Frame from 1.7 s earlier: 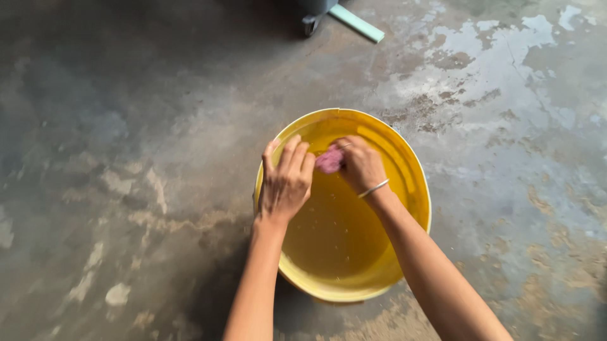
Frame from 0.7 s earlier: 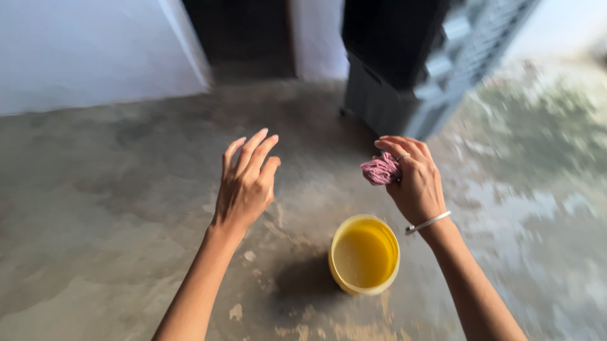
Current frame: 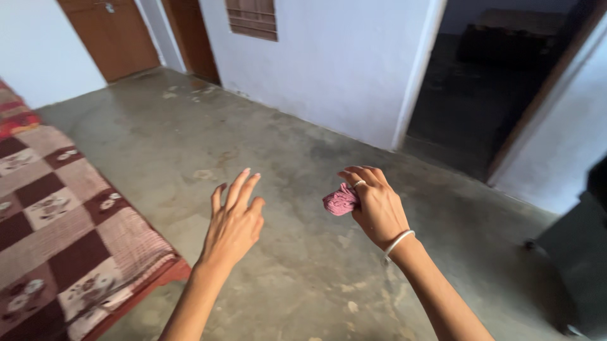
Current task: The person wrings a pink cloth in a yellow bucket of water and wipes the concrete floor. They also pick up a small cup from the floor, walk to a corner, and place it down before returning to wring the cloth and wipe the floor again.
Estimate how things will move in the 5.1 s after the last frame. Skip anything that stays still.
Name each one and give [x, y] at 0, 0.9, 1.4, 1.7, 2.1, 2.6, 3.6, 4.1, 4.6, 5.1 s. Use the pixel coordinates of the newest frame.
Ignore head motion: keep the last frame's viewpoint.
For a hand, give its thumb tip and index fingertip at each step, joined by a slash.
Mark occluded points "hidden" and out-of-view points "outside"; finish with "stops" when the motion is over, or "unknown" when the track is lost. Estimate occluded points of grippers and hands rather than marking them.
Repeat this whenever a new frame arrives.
pink cloth: [340, 201] [245, 103] [242, 86] [237, 73] [222, 52] [217, 33] [160, 15] [153, 7] [123, 7] [94, 3]
left hand: [260, 216]/[258, 206] [175, 144]/[172, 137] [191, 115]/[190, 111] [189, 92]/[186, 89] [210, 47]/[205, 46] [217, 32]/[213, 29] [155, 12]/[153, 11] [145, 3]/[140, 0] [121, 5]/[119, 3] outside
right hand: [356, 202]/[340, 174] [254, 101]/[240, 86] [251, 85]/[238, 75] [242, 69]/[231, 61] [229, 51]/[218, 43] [224, 37]/[215, 30] [164, 12]/[163, 16] [150, 3]/[150, 6] [121, 0]/[122, 4] outside/[93, 1]

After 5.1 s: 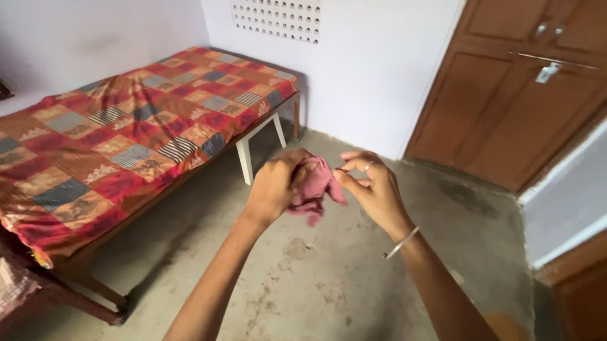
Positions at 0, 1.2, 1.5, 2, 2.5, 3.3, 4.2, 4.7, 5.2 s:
pink cloth: [314, 188] [286, 86] [282, 98] [277, 152] [267, 183] [272, 195] [261, 189] [298, 176] [275, 206]
left hand: [309, 168]/[309, 159] [279, 84]/[278, 82] [270, 95]/[269, 96] [272, 156]/[271, 155] [260, 183]/[259, 179] [261, 205]/[262, 203] [259, 198]/[256, 194] [266, 205]/[259, 196] [264, 198]/[262, 191]
right hand: [339, 173]/[342, 170] [293, 75]/[293, 76] [280, 88]/[279, 90] [278, 146]/[278, 148] [264, 174]/[264, 177] [269, 188]/[266, 188] [259, 190]/[254, 186] [294, 176]/[296, 169] [267, 209]/[261, 203]

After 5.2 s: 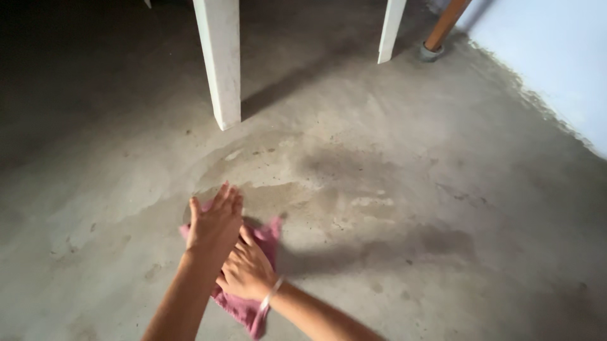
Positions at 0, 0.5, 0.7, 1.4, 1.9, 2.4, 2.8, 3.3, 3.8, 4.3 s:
pink cloth: [245, 270] [299, 151] [377, 140] [389, 211] [258, 255] [275, 282] [375, 192] [400, 190] [269, 245] [130, 304]
left hand: [232, 217]/[237, 192] [226, 206]/[222, 187] [243, 204]/[247, 185] [220, 236]/[229, 208] [213, 309]/[223, 250] [233, 277]/[238, 224] [245, 276]/[250, 224] [196, 299]/[199, 242] outside/[98, 299] [12, 321]/outside
right hand: [209, 272]/[206, 237] [297, 147]/[299, 128] [371, 133]/[381, 117] [367, 202]/[390, 187] [229, 269]/[241, 232] [260, 286]/[258, 250] [369, 184]/[375, 162] [367, 185]/[386, 162] [227, 266]/[227, 230] outside/[72, 323]

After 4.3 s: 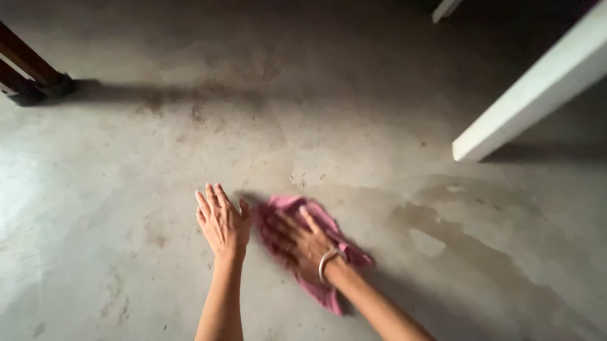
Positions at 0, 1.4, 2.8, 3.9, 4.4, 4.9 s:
pink cloth: [308, 246] [400, 140] [437, 140] [324, 190] [325, 189] [340, 183]
left hand: [241, 199]/[215, 185] [248, 197]/[219, 183] [246, 195]/[219, 184] [247, 196]/[222, 184] [177, 207]/[148, 196] [174, 213]/[145, 202]
right hand: [277, 256]/[269, 229] [378, 127]/[394, 112] [422, 129]/[439, 117] [291, 192]/[315, 165] [291, 193]/[313, 166] [310, 160]/[343, 151]

